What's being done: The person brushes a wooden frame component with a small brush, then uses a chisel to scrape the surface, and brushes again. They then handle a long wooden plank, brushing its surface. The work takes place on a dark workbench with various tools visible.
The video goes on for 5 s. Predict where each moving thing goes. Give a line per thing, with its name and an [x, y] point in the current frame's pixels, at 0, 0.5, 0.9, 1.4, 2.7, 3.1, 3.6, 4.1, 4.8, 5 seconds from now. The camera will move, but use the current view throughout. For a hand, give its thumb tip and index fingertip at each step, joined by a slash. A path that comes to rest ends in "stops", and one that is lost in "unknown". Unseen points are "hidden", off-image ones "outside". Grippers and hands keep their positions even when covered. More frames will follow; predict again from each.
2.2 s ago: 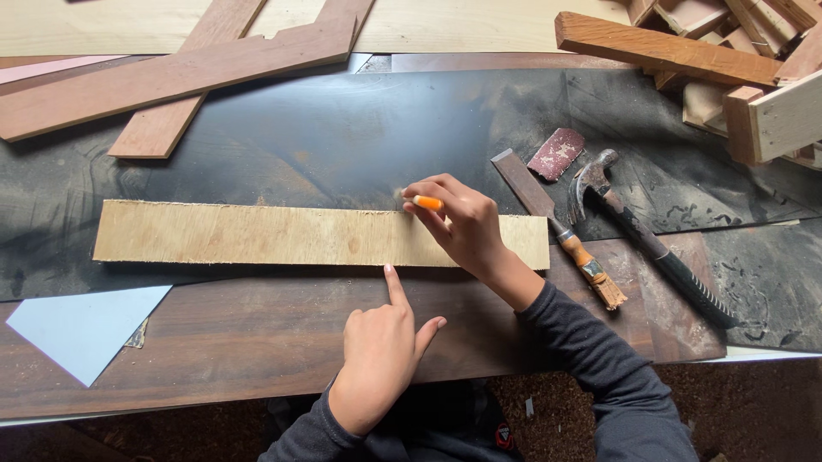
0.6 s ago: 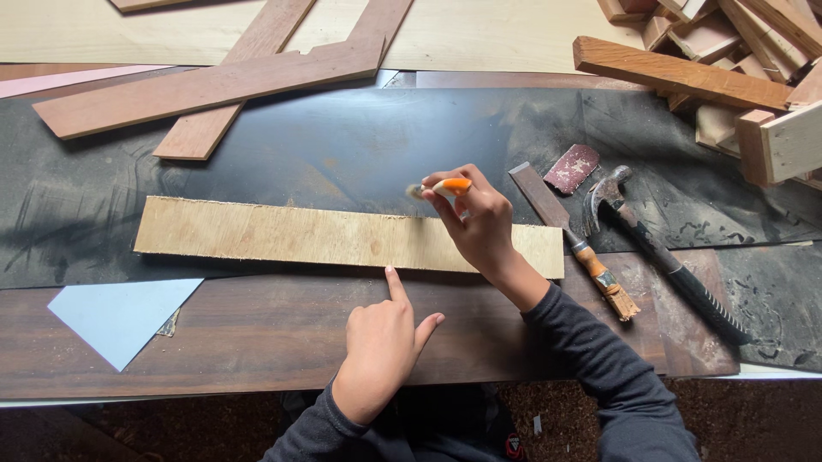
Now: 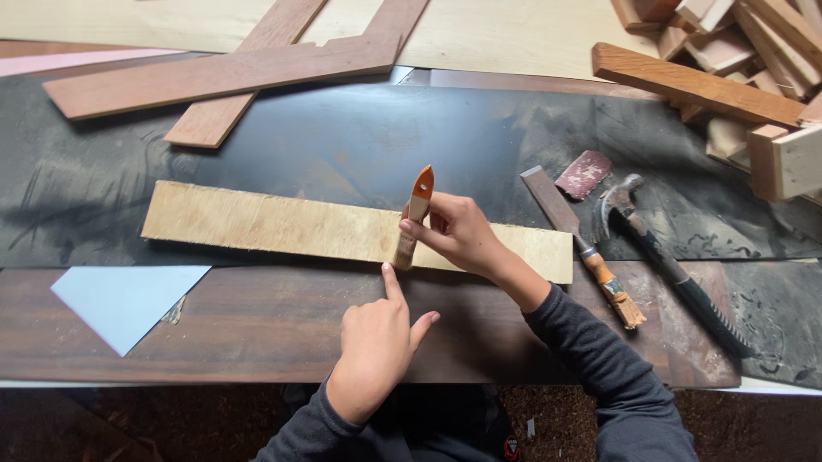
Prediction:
small paintbrush with orange-tipped handle: [415, 216] [420, 191] [404, 197] [400, 202] [376, 206] [389, 180] [362, 194] [344, 211] [333, 202] [326, 192]
left hand: [437, 317]/[382, 266] [428, 313]/[373, 256] [427, 310]/[372, 255] [425, 311]/[370, 254] [418, 306]/[368, 253] [411, 311]/[367, 252] [410, 315]/[368, 251] stops
right hand: [403, 226]/[408, 221] [403, 196]/[411, 191] [390, 212]/[395, 203] [388, 208]/[395, 199] [363, 219]/[366, 209] [372, 185]/[376, 177] [351, 203]/[355, 188] [336, 223]/[339, 214] [321, 212]/[323, 202] [316, 206]/[319, 190]

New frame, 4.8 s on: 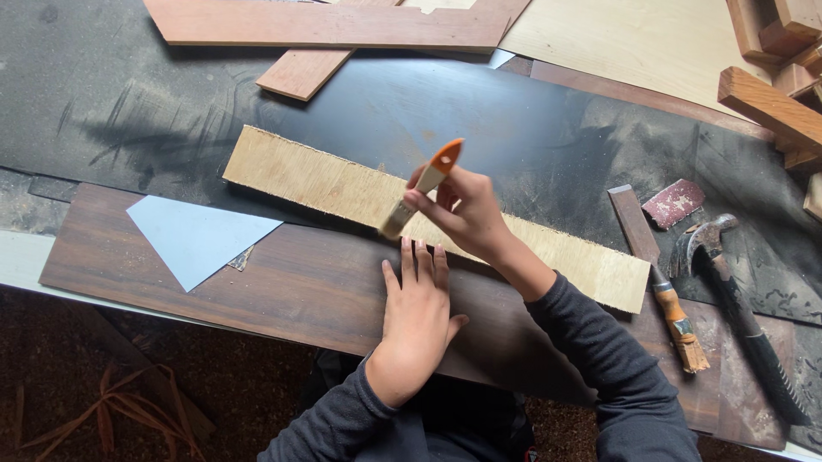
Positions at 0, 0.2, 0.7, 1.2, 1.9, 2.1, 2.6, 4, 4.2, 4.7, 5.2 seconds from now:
small paintbrush with orange-tipped handle: [421, 189] [414, 176] [399, 189] [417, 158] [402, 182] [403, 174] [403, 171] [390, 165] [376, 173] [388, 162] [379, 146]
left hand: [463, 320]/[434, 245] [463, 319]/[436, 245] [457, 315]/[433, 245] [462, 317]/[434, 248] [460, 315]/[435, 247] [459, 315]/[436, 248] [463, 310]/[435, 243] [440, 287]/[399, 233] [440, 286]/[402, 232] [445, 280]/[405, 235] [446, 280]/[406, 235]
right hand: [408, 197]/[411, 186] [401, 188]/[407, 173] [387, 199]/[389, 188] [402, 161]/[413, 151] [387, 194]/[393, 184] [386, 188]/[394, 178] [386, 182]/[399, 172] [372, 178]/[377, 167] [361, 187]/[365, 178] [368, 171]/[376, 163] [367, 150]/[373, 142]

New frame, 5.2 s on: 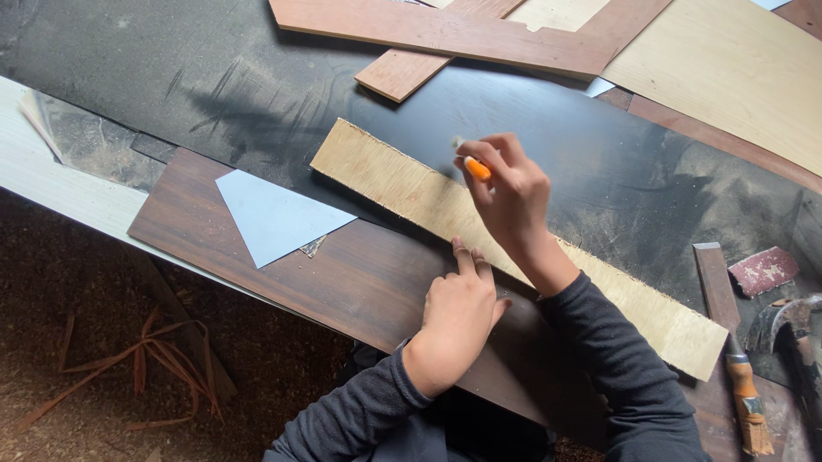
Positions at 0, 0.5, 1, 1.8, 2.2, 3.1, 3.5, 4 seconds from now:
small paintbrush with orange-tipped handle: [470, 159] [454, 168] [450, 165] [451, 156] [442, 177] [433, 174] [438, 149] [420, 150]
left hand: [505, 302]/[471, 250] [507, 302]/[472, 249] [508, 300]/[472, 249] [506, 297]/[470, 246] [507, 296]/[469, 246] [466, 281]/[427, 224] stops
right hand: [457, 162]/[464, 155] [438, 175]/[444, 163] [437, 170]/[443, 160] [447, 159]/[448, 154] [432, 179]/[432, 184] [423, 176]/[424, 183] [428, 149]/[430, 147] [412, 156]/[410, 152]

